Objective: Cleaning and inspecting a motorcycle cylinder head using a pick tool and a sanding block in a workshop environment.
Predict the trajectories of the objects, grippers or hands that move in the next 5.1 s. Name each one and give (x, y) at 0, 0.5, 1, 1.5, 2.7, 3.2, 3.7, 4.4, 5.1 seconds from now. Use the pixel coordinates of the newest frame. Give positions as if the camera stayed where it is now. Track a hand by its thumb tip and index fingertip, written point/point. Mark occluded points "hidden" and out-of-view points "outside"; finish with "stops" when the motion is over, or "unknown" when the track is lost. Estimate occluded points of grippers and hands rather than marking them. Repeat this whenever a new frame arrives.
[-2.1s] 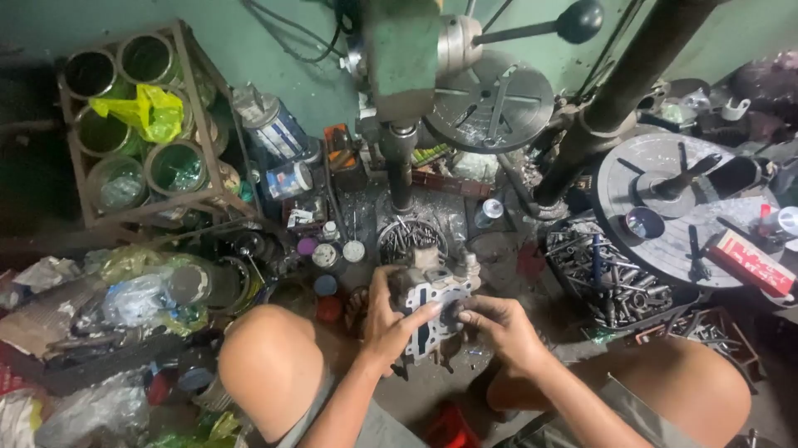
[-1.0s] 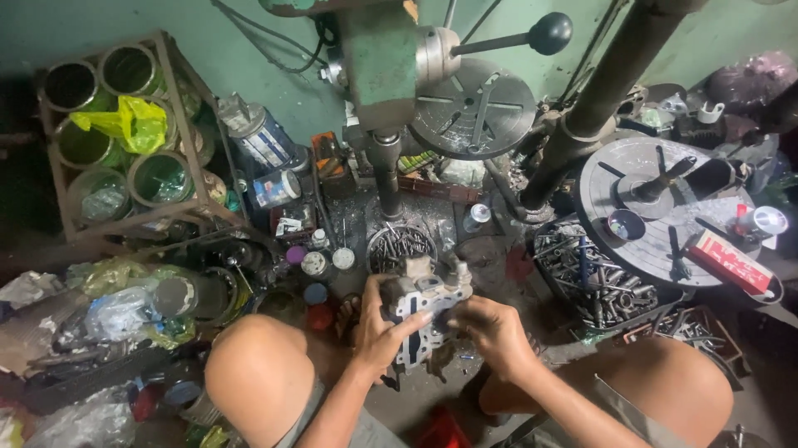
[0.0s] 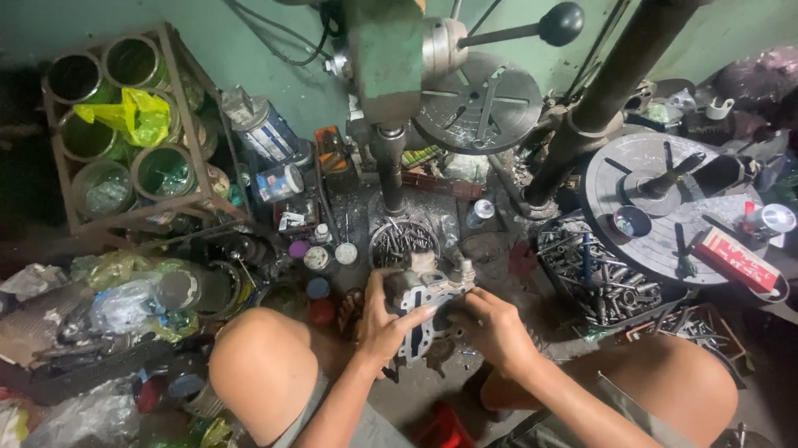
aluminium motorcycle cylinder head: (428, 311) (427, 305) (437, 305) (468, 322) (432, 322) stops
thin metal pick tool (valve-like stem): (449, 314) (458, 312) (467, 311) (532, 234) hidden hidden (442, 242) (370, 223) (353, 195)
tan, worn sanding block: hidden hidden hidden hidden hidden hidden (343, 163) (259, 160) (271, 156)
left hand: (430, 311)/(401, 278) (431, 297)/(400, 272) (442, 293)/(404, 269) (478, 317)/(452, 294) (436, 234)/(463, 217) (353, 216)/(350, 223) (346, 177)/(344, 152) (267, 166)/(233, 137) (286, 161)/(260, 149)
right hand: (452, 316)/(449, 309) (459, 323)/(451, 301) (467, 318)/(472, 314) (537, 251)/(551, 247) (454, 260)/(455, 239) (444, 232)/(447, 221) (448, 218)/(448, 212) (388, 233)/(392, 221) (357, 204)/(370, 200)

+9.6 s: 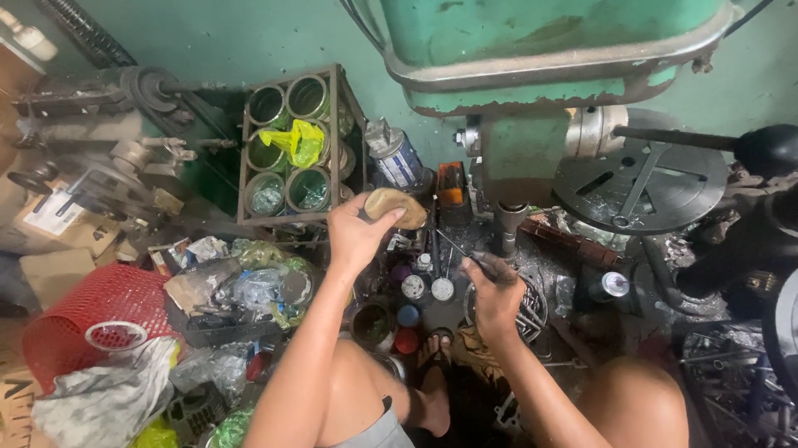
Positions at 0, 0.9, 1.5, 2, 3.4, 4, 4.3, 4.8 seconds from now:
aluminium motorcycle cylinder head: (509, 414) (509, 414) (509, 414) (509, 414) (509, 414) (509, 414) (509, 414) (535, 416)
thin metal pick tool (valve-like stem): (456, 248) (457, 246) (457, 247) (457, 246) (459, 245) (553, 275) (614, 294) (750, 338)
tan, worn sanding block: (395, 208) (401, 209) (400, 208) (399, 208) (397, 207) (422, 251) hidden hidden
left hand: (405, 211)/(390, 202) (413, 212)/(394, 201) (408, 212)/(393, 206) (409, 213)/(392, 205) (406, 210)/(391, 205) (427, 234)/(396, 181) (469, 293)/(467, 277) (520, 378)/(508, 372)
right hand: (462, 258)/(471, 254) (463, 258)/(472, 256) (465, 257)/(475, 256) (465, 256)/(474, 254) (467, 257)/(476, 254) (507, 262)/(518, 261) (598, 299)/(614, 295) (796, 380)/outside

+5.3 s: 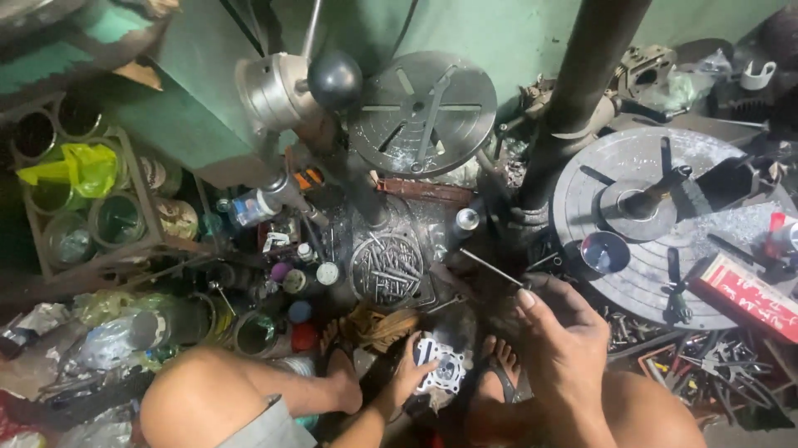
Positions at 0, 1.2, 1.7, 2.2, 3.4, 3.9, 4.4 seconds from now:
aluminium motorcycle cylinder head: (439, 367) (313, 420) (268, 411) (261, 407) (249, 412) (237, 417) (234, 420)
thin metal pick tool (valve-like stem): (494, 269) outside (322, 427) (314, 396) (312, 393) (309, 387) (321, 380)
left hand: (437, 362)/(419, 332) (331, 368)/(332, 324) (290, 375)/(302, 356) (277, 377)/(280, 358) (279, 380)/(273, 336) (276, 384)/(271, 340) (278, 386)/(262, 334)
right hand: (522, 297)/(526, 280) outside outside/(341, 445) (332, 425)/(333, 405) (335, 413)/(332, 392) (333, 412)/(323, 390) (349, 395)/(329, 375)

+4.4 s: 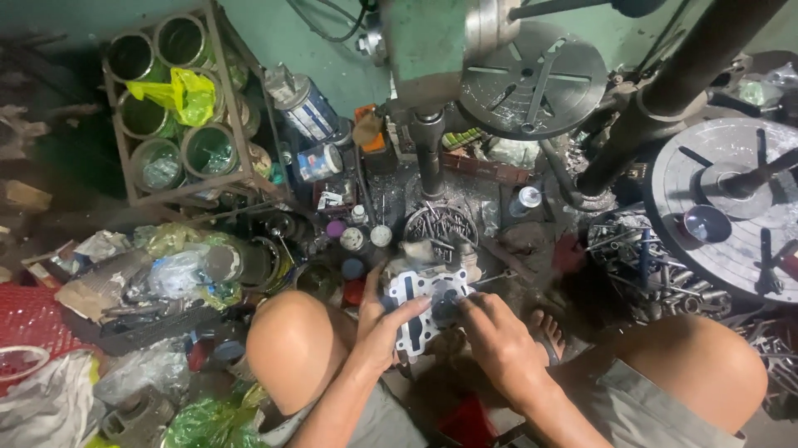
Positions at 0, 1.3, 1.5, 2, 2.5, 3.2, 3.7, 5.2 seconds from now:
aluminium motorcycle cylinder head: (428, 307) (432, 310) (436, 314) (447, 315) (496, 320) (500, 323) (519, 326) (512, 285)
left hand: (426, 298)/(393, 257) (428, 316)/(397, 260) (431, 316)/(394, 262) (437, 309)/(408, 269) (449, 300)/(447, 266) (456, 286)/(457, 270) (499, 285)/(502, 252) (736, 250)/(732, 231)
right hand: (475, 319)/(462, 298) (455, 317)/(490, 249) (453, 312)/(487, 249) (502, 311)/(486, 279) (549, 310)/(508, 297) (553, 314)/(520, 294) (569, 316)/(542, 292) (543, 293)/(557, 290)

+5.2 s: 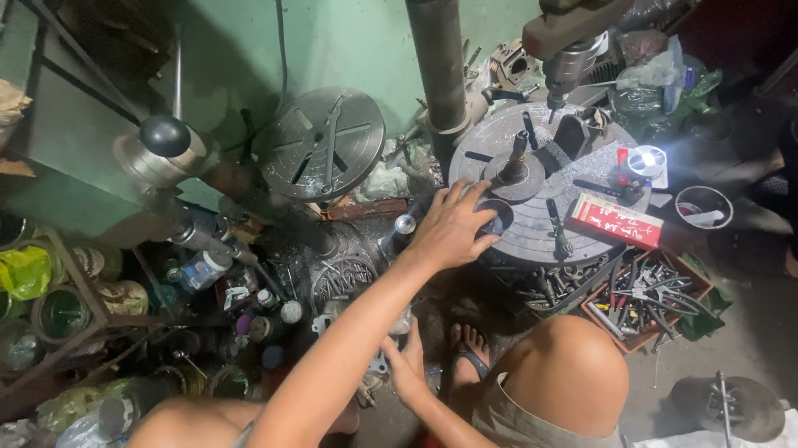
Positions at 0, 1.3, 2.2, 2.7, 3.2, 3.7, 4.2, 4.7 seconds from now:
aluminium motorcycle cylinder head: (362, 333) (360, 325) (355, 325) (348, 335) (343, 349) (264, 382) (292, 357) (269, 381)
left hand: (497, 239)/(495, 221) (344, 363)/(344, 349) (346, 376)/(319, 352) (351, 351)/(302, 296) (258, 392)/(240, 363) outside/(189, 442) (348, 440)/(335, 411) (239, 411)/(257, 367)
right hand: (381, 334)/(416, 316) (366, 349)/(402, 302) (368, 348)/(396, 306) (369, 341)/(373, 317) (369, 344)/(368, 329) (277, 416)/(348, 373) outside (255, 405)/(299, 303)

